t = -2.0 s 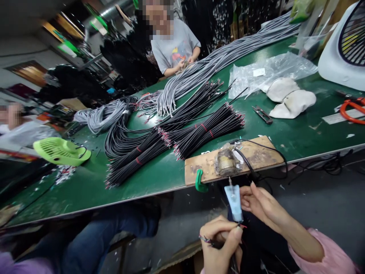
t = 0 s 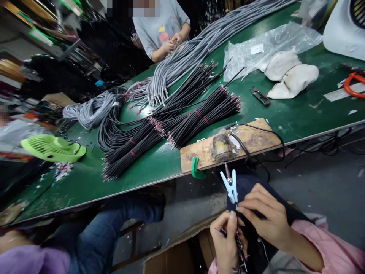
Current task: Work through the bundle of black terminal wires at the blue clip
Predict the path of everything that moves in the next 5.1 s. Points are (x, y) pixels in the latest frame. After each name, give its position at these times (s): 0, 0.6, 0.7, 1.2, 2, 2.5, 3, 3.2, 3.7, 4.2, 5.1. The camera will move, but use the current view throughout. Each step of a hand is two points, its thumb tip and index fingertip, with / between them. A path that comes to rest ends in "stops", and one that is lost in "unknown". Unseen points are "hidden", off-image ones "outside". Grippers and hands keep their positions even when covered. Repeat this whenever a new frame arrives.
bundle of black terminal wires: (239, 245) (239, 246) (239, 247) (239, 247) (239, 247) (235, 246) (234, 246) (235, 246) (236, 246) (237, 245) (235, 233)
left hand: (234, 212)/(241, 230) (235, 211)/(242, 225) (235, 211)/(242, 224) (233, 211)/(240, 223) (236, 215)/(243, 226) (232, 214)/(240, 231) (230, 212)/(235, 235) (230, 211)/(233, 233) (230, 209)/(236, 226) (235, 211)/(240, 222) (238, 211)/(236, 211)
right hand: (241, 207)/(239, 211) (239, 201)/(239, 208) (240, 201)/(240, 208) (242, 215)/(237, 217) (243, 207)/(243, 217) (242, 205)/(238, 206) (238, 210)/(235, 212) (240, 212)/(235, 213) (236, 211)/(234, 210) (236, 208)/(239, 215) (231, 176)/(224, 193)

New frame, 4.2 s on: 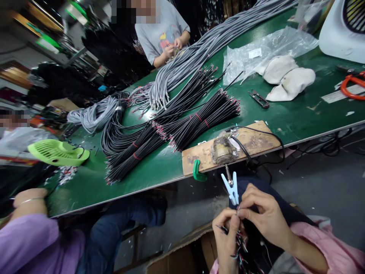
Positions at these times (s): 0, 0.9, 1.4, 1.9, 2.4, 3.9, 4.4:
bundle of black terminal wires: (240, 247) (236, 235) (237, 240) (240, 243) (243, 247) (233, 247) (239, 250)
left hand: (237, 213)/(242, 224) (239, 212)/(238, 213) (238, 215)/(239, 219) unknown
right hand: (237, 210)/(241, 217) (232, 178)/(225, 195) (243, 188)/(235, 199) (244, 204)/(246, 212) (235, 210)/(239, 218) (238, 208)/(235, 214) (235, 196)/(236, 205)

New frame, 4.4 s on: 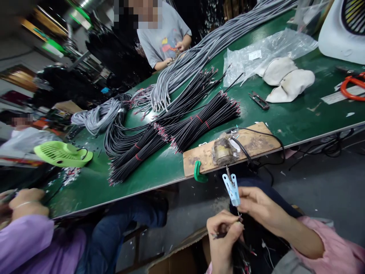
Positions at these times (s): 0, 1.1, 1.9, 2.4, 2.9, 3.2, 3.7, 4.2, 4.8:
bundle of black terminal wires: (240, 251) (243, 250) (241, 249) (240, 253) (238, 251) (235, 251) (233, 235) (250, 245) (237, 246)
left hand: (240, 225)/(240, 226) (247, 219)/(242, 229) (238, 221)/(244, 236) (240, 220)/(242, 232) (238, 223)/(240, 224) (238, 225)/(236, 223) (236, 212)/(237, 214) (256, 216)/(247, 220) (239, 215)/(248, 224)
right hand: (235, 197)/(236, 205) (238, 224)/(238, 221) (242, 213)/(242, 221) (243, 209)/(244, 218) (240, 215)/(245, 220) (231, 183)/(230, 193) (243, 171)/(230, 186) (232, 224)/(234, 223) (238, 204)/(236, 210)

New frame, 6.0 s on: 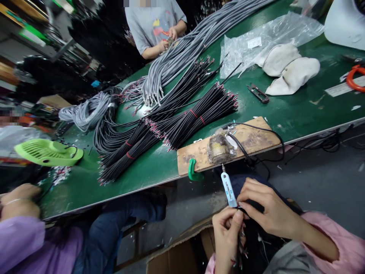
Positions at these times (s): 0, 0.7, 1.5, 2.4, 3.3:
bundle of black terminal wires: (241, 247) (231, 249) (238, 247) (229, 247) (231, 230)
left hand: (240, 210)/(246, 223) (234, 222)/(234, 221) (241, 227)/(244, 226) (232, 225)/(234, 222) (208, 248)/(215, 244)
right hand: (241, 202)/(240, 210) (226, 176)/(221, 189) (254, 205)/(247, 206) (224, 175)/(221, 191) (239, 224)/(233, 229)

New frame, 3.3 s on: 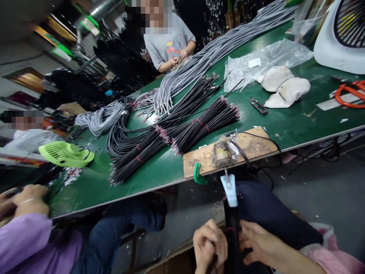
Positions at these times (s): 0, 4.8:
bundle of black terminal wires: (232, 232) (252, 233)
right hand: (241, 228)/(235, 235) (249, 213)/(248, 210)

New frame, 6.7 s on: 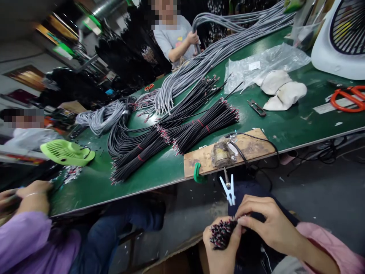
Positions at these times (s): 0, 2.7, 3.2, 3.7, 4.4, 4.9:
bundle of black terminal wires: (224, 234) (224, 228) (218, 226) (213, 223) (216, 227) (221, 230)
left hand: (237, 223)/(231, 223) (232, 224)/(231, 223) (232, 222)/(230, 222) (235, 213)/(232, 215) (232, 218)/(234, 225) (237, 224)/(230, 225)
right hand: (236, 219)/(237, 226) (241, 219)/(240, 222) (235, 211)/(236, 217) (227, 176)/(223, 190) (237, 192)/(236, 197) (236, 212)/(240, 222)

